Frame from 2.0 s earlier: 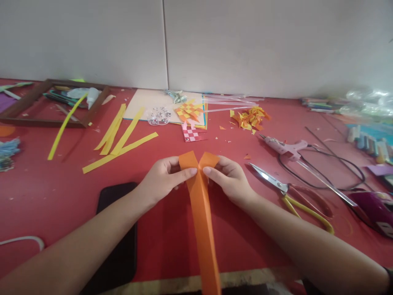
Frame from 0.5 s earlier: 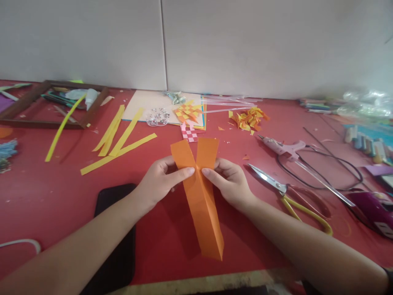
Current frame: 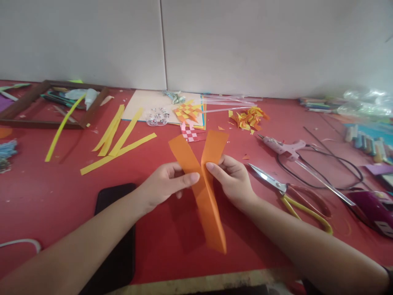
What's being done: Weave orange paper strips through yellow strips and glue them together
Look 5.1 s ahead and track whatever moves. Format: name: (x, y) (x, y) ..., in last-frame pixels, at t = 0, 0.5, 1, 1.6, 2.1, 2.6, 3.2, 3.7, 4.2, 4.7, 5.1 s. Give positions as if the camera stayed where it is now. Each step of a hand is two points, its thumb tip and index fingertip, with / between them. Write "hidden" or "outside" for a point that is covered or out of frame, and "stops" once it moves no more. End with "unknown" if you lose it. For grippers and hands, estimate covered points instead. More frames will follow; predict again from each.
orange paper strip: (209, 180) (208, 176) (208, 171) (207, 166) (210, 163) (212, 162) (211, 158) (207, 158) (208, 158) (208, 155) (210, 153)
orange paper strip: (198, 187) (196, 185) (192, 179) (191, 171) (188, 166) (190, 163) (186, 159) (188, 161) (187, 159) (188, 158) (185, 157)
left hand: (200, 174)/(200, 174) (199, 174)/(196, 180) (195, 167)/(195, 170) (200, 175)/(201, 174) (194, 165)/(194, 168) (197, 172)/(197, 169) (189, 162)/(185, 169) (198, 171)/(197, 170) (195, 168)/(194, 168) (203, 180)/(200, 181) (199, 172)/(197, 174)
right hand: (207, 163)/(211, 172) (206, 171)/(204, 174) (208, 166)/(205, 168) (207, 165)/(206, 173) (207, 164)/(204, 165) (209, 166)/(201, 164) (206, 162)/(203, 164) (205, 169)/(201, 171) (206, 166)/(209, 173) (208, 165)/(207, 171) (206, 167)/(206, 170)

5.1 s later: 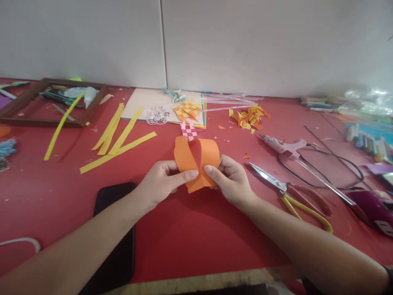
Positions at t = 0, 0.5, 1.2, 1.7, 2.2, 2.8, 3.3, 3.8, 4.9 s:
orange paper strip: (210, 152) (220, 147) (214, 181) (201, 169) (195, 169) (201, 177) (203, 180) (200, 180) (238, 161)
left hand: (199, 172)/(197, 173) (203, 180)/(184, 166) (198, 177)/(192, 177) (187, 172)/(190, 167) (187, 162)/(181, 157) (191, 167)/(188, 166) (192, 167)/(186, 164) (192, 174)/(186, 177) (192, 171)/(194, 168)
right hand: (206, 166)/(206, 169) (220, 156)/(217, 155) (224, 168)/(232, 180) (208, 169)/(207, 152) (200, 176)/(199, 170) (195, 182)/(196, 175) (198, 182)/(200, 181) (195, 184)/(197, 183) (204, 172)/(197, 173)

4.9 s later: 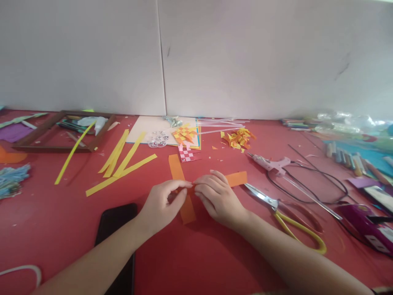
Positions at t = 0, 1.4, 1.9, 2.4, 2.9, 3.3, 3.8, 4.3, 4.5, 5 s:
orange paper strip: (228, 180) (230, 181) (230, 180) (229, 179) (228, 179) (227, 180) (236, 172) (221, 177) stops
left hand: (189, 191)/(191, 187) (194, 193)/(191, 187) (192, 190)/(188, 188) (192, 190)/(188, 189) (192, 191)/(188, 188) (191, 192)/(184, 187) (181, 180)/(172, 179) (191, 191)/(188, 190) (191, 190)/(187, 186) (190, 190)/(187, 186)
right hand: (200, 192)/(194, 192) (197, 193)/(198, 191) (196, 190)/(197, 194) (197, 190)/(196, 191) (196, 191)/(196, 195) (195, 191)/(196, 195) (208, 176)/(209, 184) (199, 189)/(197, 194) (199, 187)/(197, 191) (198, 187)/(199, 195)

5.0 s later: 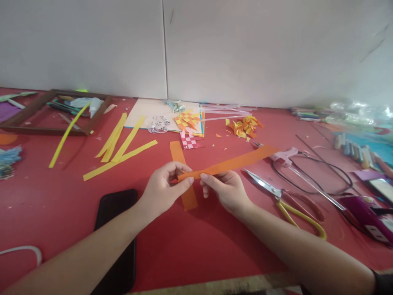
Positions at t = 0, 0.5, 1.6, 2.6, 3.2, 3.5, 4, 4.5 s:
orange paper strip: (227, 166) (224, 168) (212, 169) (209, 173) (205, 177) (205, 178) (204, 183) (202, 182)
left hand: (193, 177)/(189, 173) (198, 184)/(188, 194) (202, 187)/(199, 188) (200, 192)/(206, 186) (200, 196)/(207, 185) (201, 201)/(209, 186) (201, 208)/(210, 185) (199, 191)/(205, 190)
right hand: (201, 175)/(202, 182) (199, 180)/(199, 185) (203, 173)/(206, 182) (207, 170)/(211, 177) (208, 169)/(212, 178) (207, 170)/(214, 180) (216, 159)/(225, 169) (213, 164)/(214, 165)

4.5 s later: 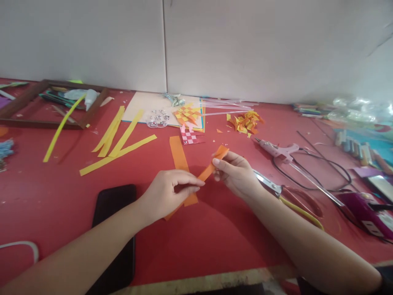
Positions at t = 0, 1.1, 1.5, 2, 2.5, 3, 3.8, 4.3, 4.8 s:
orange paper strip: (203, 178) (195, 195) (195, 196) (196, 197) (197, 199) (228, 222) (219, 207) (198, 182) (194, 177)
left hand: (199, 187)/(205, 185) (197, 201)/(210, 176) (198, 204)/(210, 173) (198, 205)/(209, 174) (202, 207)/(209, 172) (200, 183)/(195, 189) (197, 177)/(192, 183) (170, 154)/(169, 162) (200, 174)/(191, 172)
right hand: (213, 159)/(215, 161) (212, 159)/(209, 153) (210, 162)/(213, 169) (222, 148)/(226, 155) (214, 156)/(215, 161) (200, 180)/(200, 183) (202, 180)/(205, 183) stops

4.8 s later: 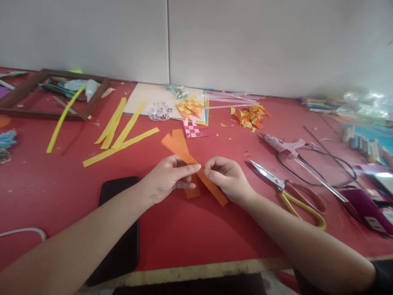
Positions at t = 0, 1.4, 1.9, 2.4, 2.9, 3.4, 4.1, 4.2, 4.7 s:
orange paper strip: (198, 170) (204, 204) (210, 210) (212, 218) (209, 219) (208, 220) (209, 223) (215, 223) (201, 225)
left hand: (204, 167)/(194, 166) (192, 151)/(189, 164) (207, 177)/(199, 174) (206, 181)/(198, 175) (201, 174)/(198, 179) (200, 171)/(197, 178) (198, 168)/(194, 174) (198, 166)/(193, 173) (201, 169)/(194, 179)
right hand: (204, 171)/(206, 174) (199, 178)/(210, 184) (206, 171)/(199, 167) (205, 169)/(206, 176) (202, 173)/(205, 177) (204, 172)/(208, 177) stops

